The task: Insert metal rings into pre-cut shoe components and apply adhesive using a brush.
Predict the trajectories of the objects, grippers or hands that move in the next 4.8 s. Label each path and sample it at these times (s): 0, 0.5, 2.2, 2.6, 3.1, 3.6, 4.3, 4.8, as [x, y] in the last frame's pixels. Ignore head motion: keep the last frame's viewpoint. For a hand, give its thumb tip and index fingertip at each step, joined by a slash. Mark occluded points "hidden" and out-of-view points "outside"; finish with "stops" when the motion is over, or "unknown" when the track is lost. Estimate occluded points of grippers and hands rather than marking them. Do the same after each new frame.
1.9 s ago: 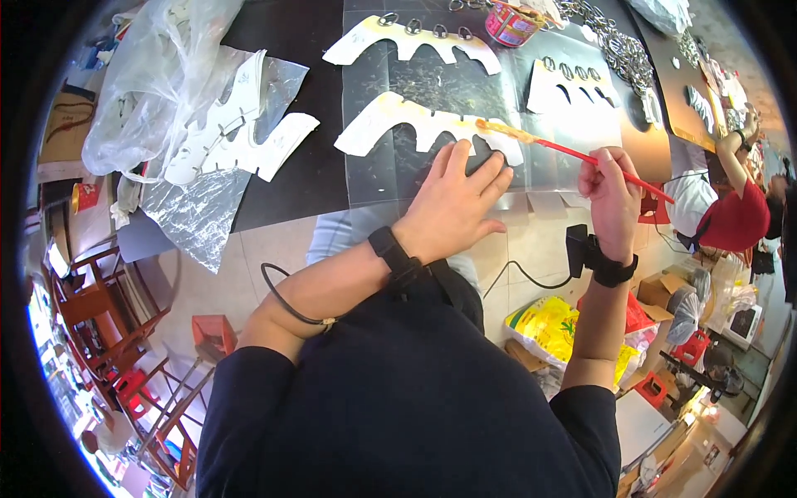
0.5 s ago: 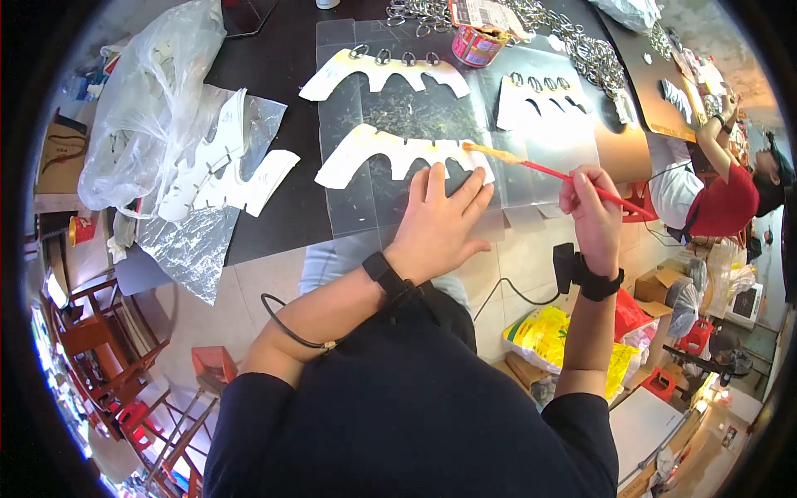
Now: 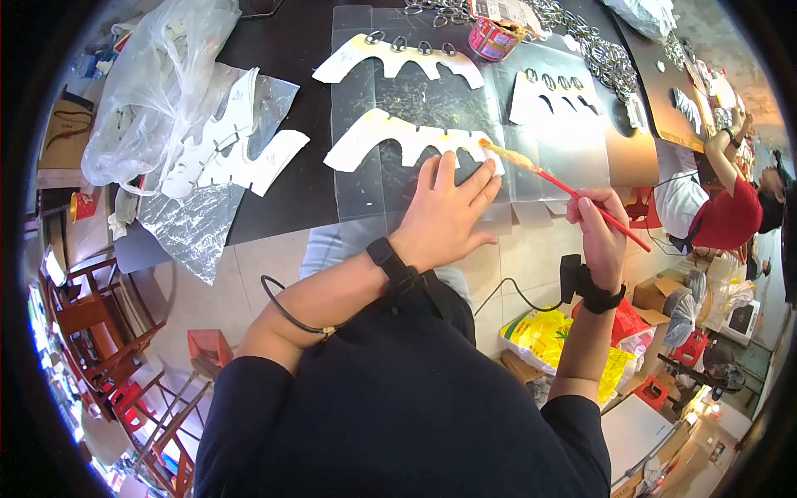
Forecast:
red-handled glue brush: [567, 189] [563, 182] [574, 183] [570, 183] [580, 178] [571, 184] [579, 184] [551, 174]
right hand: [583, 201]/[580, 197] [580, 194]/[576, 190] [592, 189]/[587, 188] [587, 191]/[582, 187] [591, 186]/[585, 183] [586, 190]/[581, 188] [596, 191]/[590, 190] [575, 179]/[566, 180]

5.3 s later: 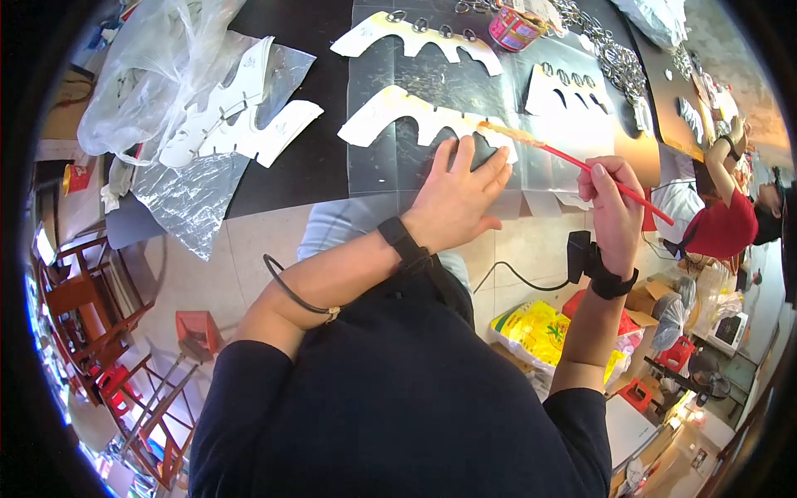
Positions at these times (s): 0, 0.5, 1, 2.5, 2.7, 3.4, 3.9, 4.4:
red-handled glue brush: [577, 162] [576, 162] hidden [587, 173] [580, 173] [570, 178] [571, 180] [583, 188]

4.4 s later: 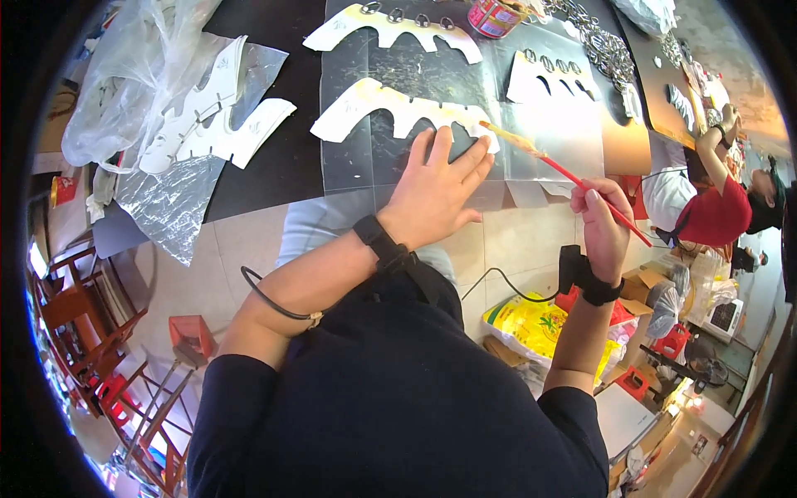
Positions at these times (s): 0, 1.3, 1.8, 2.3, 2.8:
red-handled glue brush: [569, 177] [528, 130] [540, 131] [535, 122] [525, 134]
right hand: [591, 193]/[584, 184] [565, 130]/[548, 130] [577, 139]/[561, 136] [570, 129]/[554, 125] [553, 146]/[541, 139]

